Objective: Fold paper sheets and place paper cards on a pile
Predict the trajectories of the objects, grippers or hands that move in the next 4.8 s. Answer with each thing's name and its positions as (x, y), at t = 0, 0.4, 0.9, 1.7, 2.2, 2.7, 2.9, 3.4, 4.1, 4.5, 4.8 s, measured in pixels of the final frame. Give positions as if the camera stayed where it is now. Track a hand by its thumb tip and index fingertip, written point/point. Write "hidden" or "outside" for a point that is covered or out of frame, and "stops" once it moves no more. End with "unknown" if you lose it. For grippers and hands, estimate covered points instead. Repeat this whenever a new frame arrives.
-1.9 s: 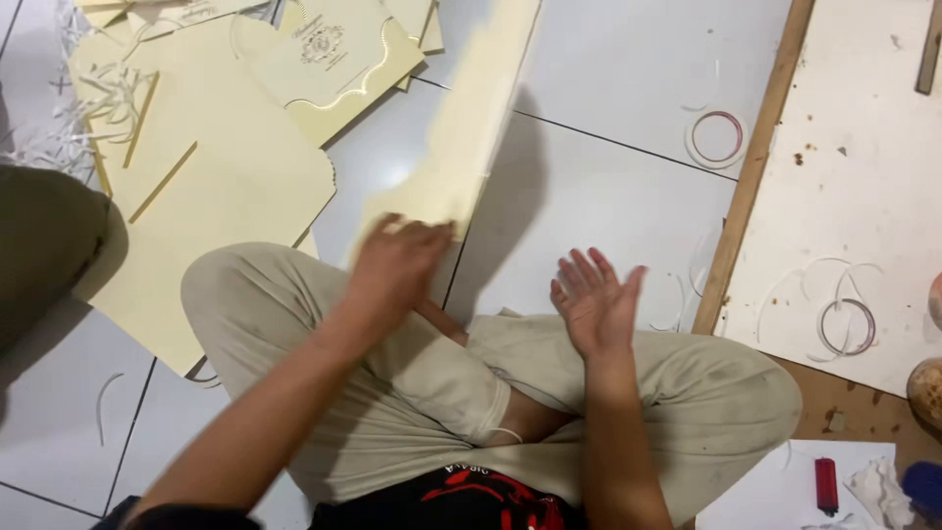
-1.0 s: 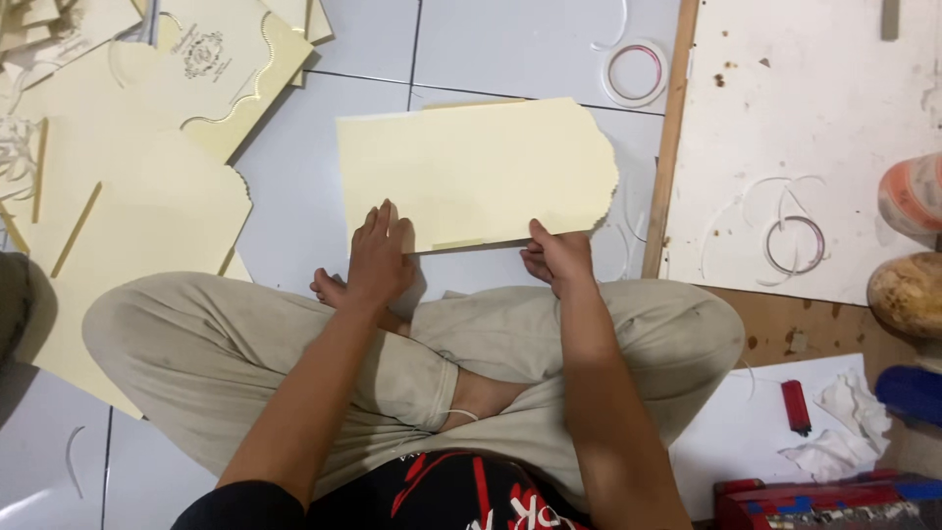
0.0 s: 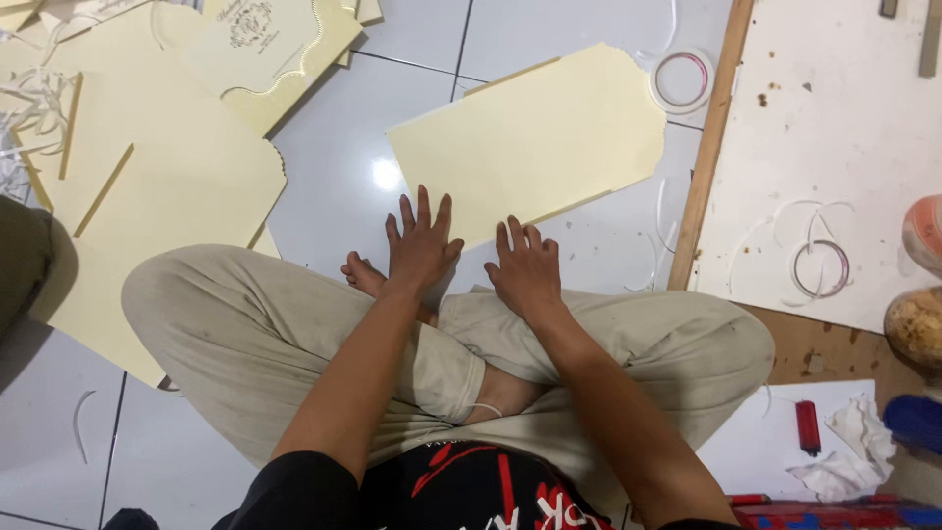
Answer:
right hand: (489, 271)/(502, 236) (505, 265)/(507, 241) (515, 257)/(513, 244) (517, 248)/(520, 245) (518, 243)/(522, 245) (519, 242)/(525, 248) (517, 245)/(524, 249) (522, 247)/(528, 226) (520, 239)/(521, 245) (513, 250)/(511, 240) (513, 248)/(513, 249)

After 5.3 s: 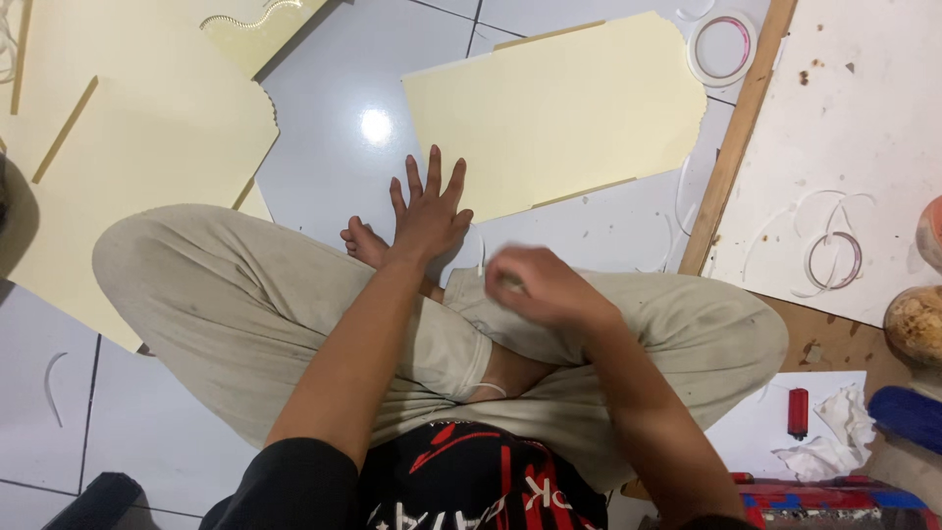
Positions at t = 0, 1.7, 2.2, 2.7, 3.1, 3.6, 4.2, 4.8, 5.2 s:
cream paper sheet with scalloped end: (555, 115) (555, 119) (552, 109) (553, 140) stops
thin white tape backing strip: (483, 255) hidden hidden (670, 505) hidden hidden hidden hidden hidden
left hand: (469, 218)/(462, 170) (470, 227)/(457, 172) (467, 223)/(456, 168) (483, 230)/(467, 224) (499, 243)/(480, 174) (501, 241)/(482, 182) (497, 239)/(483, 181) (487, 244)/(483, 190) (494, 240)/(482, 176)
right hand: (484, 292)/(493, 296) (358, 485)/(327, 456) unknown

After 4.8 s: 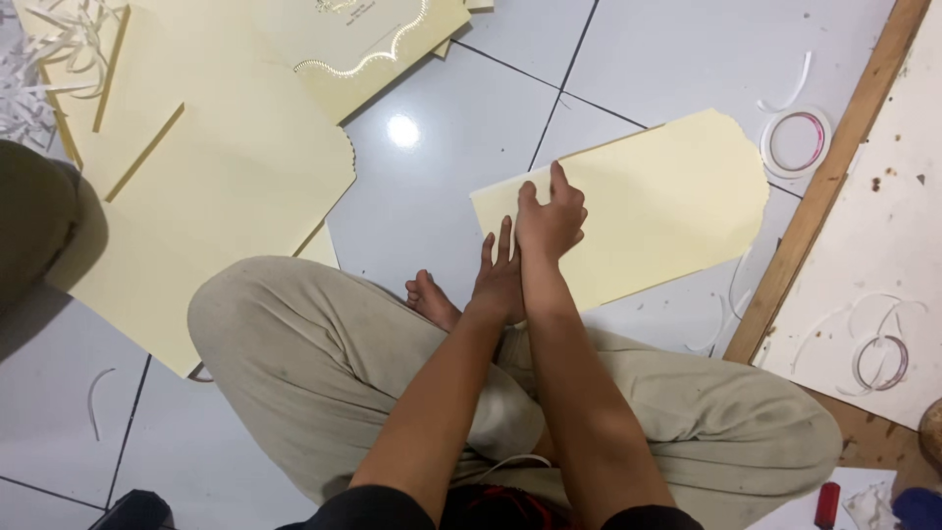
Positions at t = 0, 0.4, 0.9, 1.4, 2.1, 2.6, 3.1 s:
right hand: (528, 196)/(554, 175) (552, 180)/(556, 179) stops

